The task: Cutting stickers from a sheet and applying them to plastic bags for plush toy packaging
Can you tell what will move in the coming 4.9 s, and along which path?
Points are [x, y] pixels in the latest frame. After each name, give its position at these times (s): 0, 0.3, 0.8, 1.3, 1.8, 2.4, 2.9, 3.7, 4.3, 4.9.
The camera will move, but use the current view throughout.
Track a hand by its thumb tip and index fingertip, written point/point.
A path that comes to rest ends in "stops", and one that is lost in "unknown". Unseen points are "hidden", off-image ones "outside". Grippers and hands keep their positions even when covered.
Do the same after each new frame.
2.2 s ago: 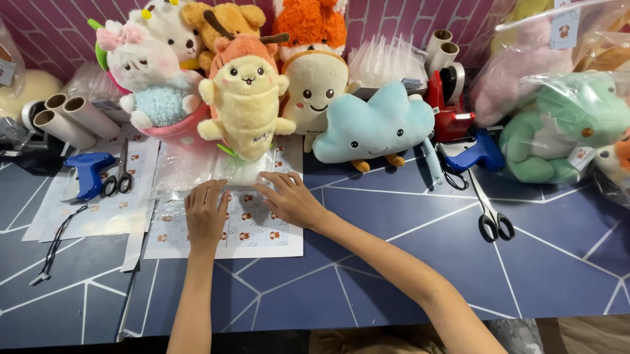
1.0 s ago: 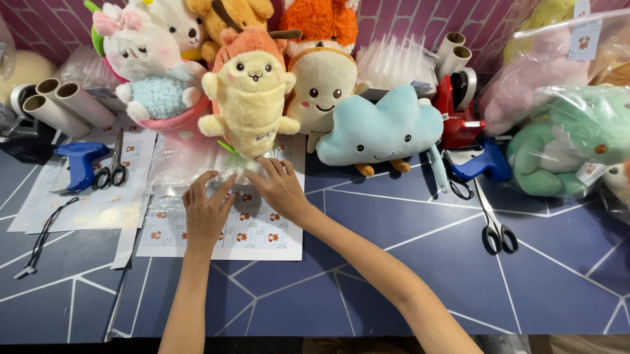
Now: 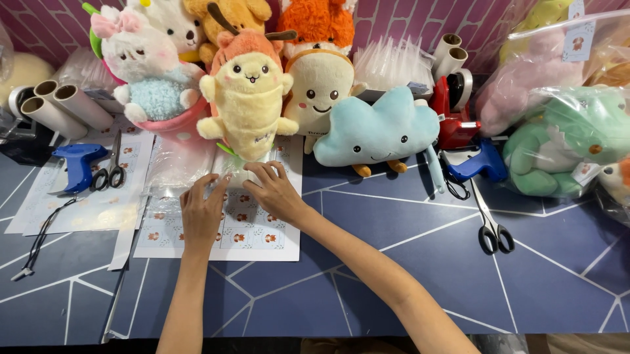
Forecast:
clear plastic bag: [237, 169] [237, 169] [238, 174] [235, 177] [245, 193] [292, 203] [372, 185] [403, 191] [411, 192] [399, 207]
left hand: [224, 192]/[230, 177] [224, 191]/[230, 175] [224, 186]/[230, 168] [217, 180]/[225, 165] [215, 172]/[228, 167] [215, 177]/[228, 165] [217, 173]/[219, 172] [355, 187]/[356, 170] [372, 195]/[373, 194] [352, 197]/[358, 191]
right hand: [251, 186]/[246, 185] [248, 183]/[247, 179] [250, 181]/[249, 181] [242, 192]/[242, 190] [253, 227]/[255, 225] [354, 207]/[353, 208] [429, 172]/[430, 174] [447, 174]/[443, 180] [425, 198]/[422, 163] [424, 198]/[415, 186]

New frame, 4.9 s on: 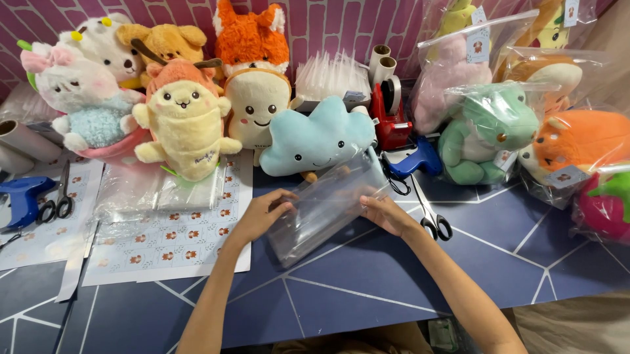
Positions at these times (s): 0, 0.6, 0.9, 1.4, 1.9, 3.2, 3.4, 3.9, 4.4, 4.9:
clear plastic bag: [327, 208] [242, 212] [214, 225] [246, 232] [260, 227] [334, 202] [343, 216] [336, 207] [338, 205] [342, 208]
left hand: [291, 204]/[298, 198] [202, 212]/[212, 206] [175, 235]/[183, 228] [234, 240]/[225, 201] [264, 246]/[251, 221] [293, 235]/[296, 214] [298, 228]/[300, 215] [305, 231]/[299, 211] [307, 231]/[305, 211] [250, 240]/[227, 216]
right hand: [358, 198]/[351, 188] [354, 198]/[340, 198] [355, 196]/[342, 195] [355, 195]/[342, 196] [353, 195]/[340, 196] [352, 191]/[343, 176] [352, 194]/[349, 180] [356, 216]/[353, 196] [360, 214]/[358, 201] [333, 213]/[329, 207]

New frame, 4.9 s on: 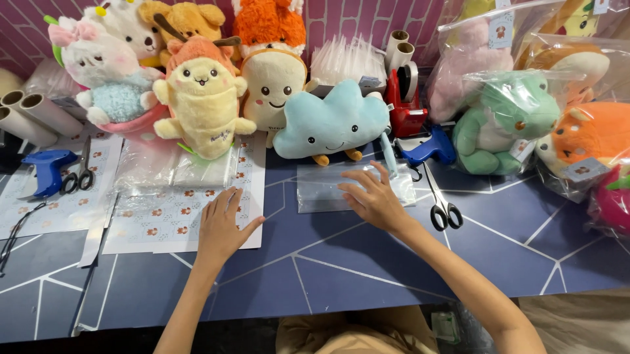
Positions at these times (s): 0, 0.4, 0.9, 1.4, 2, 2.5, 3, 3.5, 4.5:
partly cut fox sticker sheet: [234, 188] [234, 188] [231, 188] [231, 187] [233, 194] [243, 205] [258, 222] [304, 205] [343, 129]
left hand: [262, 217]/[240, 193] [258, 250]/[250, 215] [233, 214]/[233, 213] [212, 193]/[220, 190] [210, 191]/[219, 184] [196, 189]/[217, 182] [196, 188]/[217, 182] [207, 177]/[222, 174] [286, 156]/[282, 150]
right hand: [344, 194]/[341, 188] [283, 212]/[279, 207] [253, 195]/[259, 191] [245, 203]/[260, 177] [256, 212]/[266, 182] [279, 223]/[281, 190] [304, 234]/[295, 200] [360, 199]/[336, 169] [427, 119]/[425, 91]

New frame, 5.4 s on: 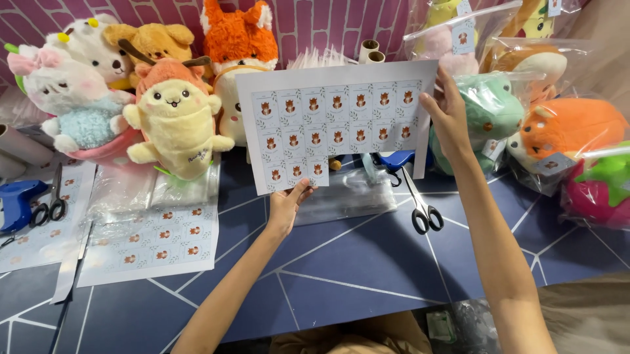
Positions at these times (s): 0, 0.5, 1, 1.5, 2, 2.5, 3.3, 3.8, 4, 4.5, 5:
partly cut fox sticker sheet: [335, 118] [303, 121] [306, 117] [299, 88] [300, 91] [322, 78] [262, 54] [284, 59] stops
large black-handled scissors: [418, 202] [421, 203] [421, 201] [441, 200] [375, 128] [354, 121] [324, 174] [301, 166] [302, 162] stops
left hand: [307, 182]/[305, 171] [300, 177]/[296, 172] [296, 182]/[286, 177] [305, 148]/[293, 141] [324, 144]/[327, 149] [306, 129]/[305, 136] [269, 127]/[257, 121] [282, 135]/[271, 128] stops
right hand: [421, 93]/[436, 62] [429, 224]/[439, 222] [433, 218]/[442, 218] [444, 214]/[439, 209] [341, 136]/[341, 132] [329, 130]/[337, 125] [317, 200]/[320, 195] [287, 185]/[291, 185] [290, 181]/[292, 183] [292, 181]/[292, 178] [292, 181]/[292, 176]

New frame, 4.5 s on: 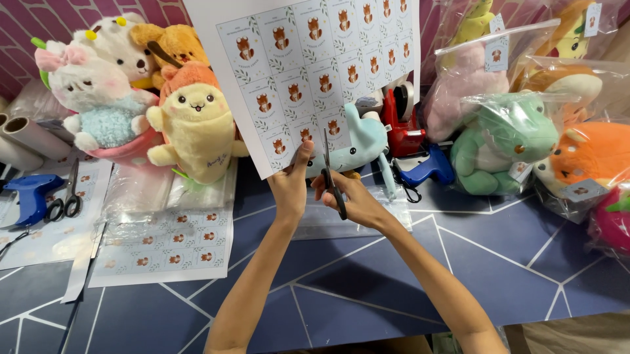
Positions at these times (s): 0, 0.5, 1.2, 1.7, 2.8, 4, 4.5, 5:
partly cut fox sticker sheet: [318, 69] [320, 70] [320, 71] [320, 70] [317, 69] [316, 70] [313, 70] [308, 77]
right hand: [316, 195]/[314, 190] [316, 194]/[314, 188] [317, 194]/[314, 188] [318, 194]/[314, 188] [314, 195]/[322, 197] [312, 193]/[325, 201] stops

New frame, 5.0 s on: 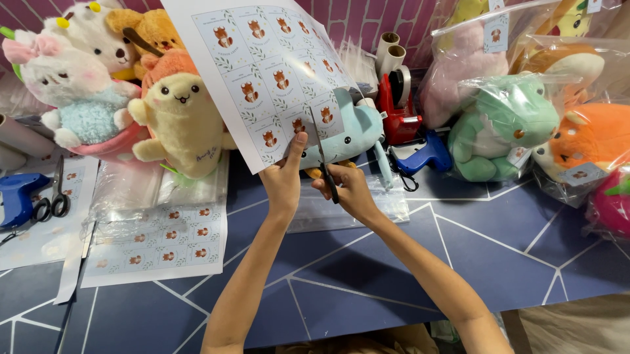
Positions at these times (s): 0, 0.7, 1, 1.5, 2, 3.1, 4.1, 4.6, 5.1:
partly cut fox sticker sheet: [298, 63] [300, 62] [301, 61] [300, 61] [315, 70] [329, 68] [330, 67] [284, 58] [293, 66]
large black-handled scissors: [322, 158] [323, 157] [323, 157] [323, 157] [333, 156] [338, 154] [337, 153] [325, 172] [426, 110]
left hand: [306, 145]/[281, 130] [306, 145]/[281, 129] [308, 146]/[284, 130] [307, 147]/[282, 129] [318, 143]/[296, 126] [327, 149]/[324, 152] [328, 148]/[326, 152] [291, 132]/[284, 130] [275, 132]/[255, 108]
right hand: [307, 183]/[322, 193] [309, 181]/[325, 194] [310, 179]/[327, 194] [309, 180]/[327, 194] [313, 176]/[328, 190] [320, 172]/[330, 187] [319, 171]/[329, 186] [323, 199]/[326, 197] [427, 142]/[386, 135]

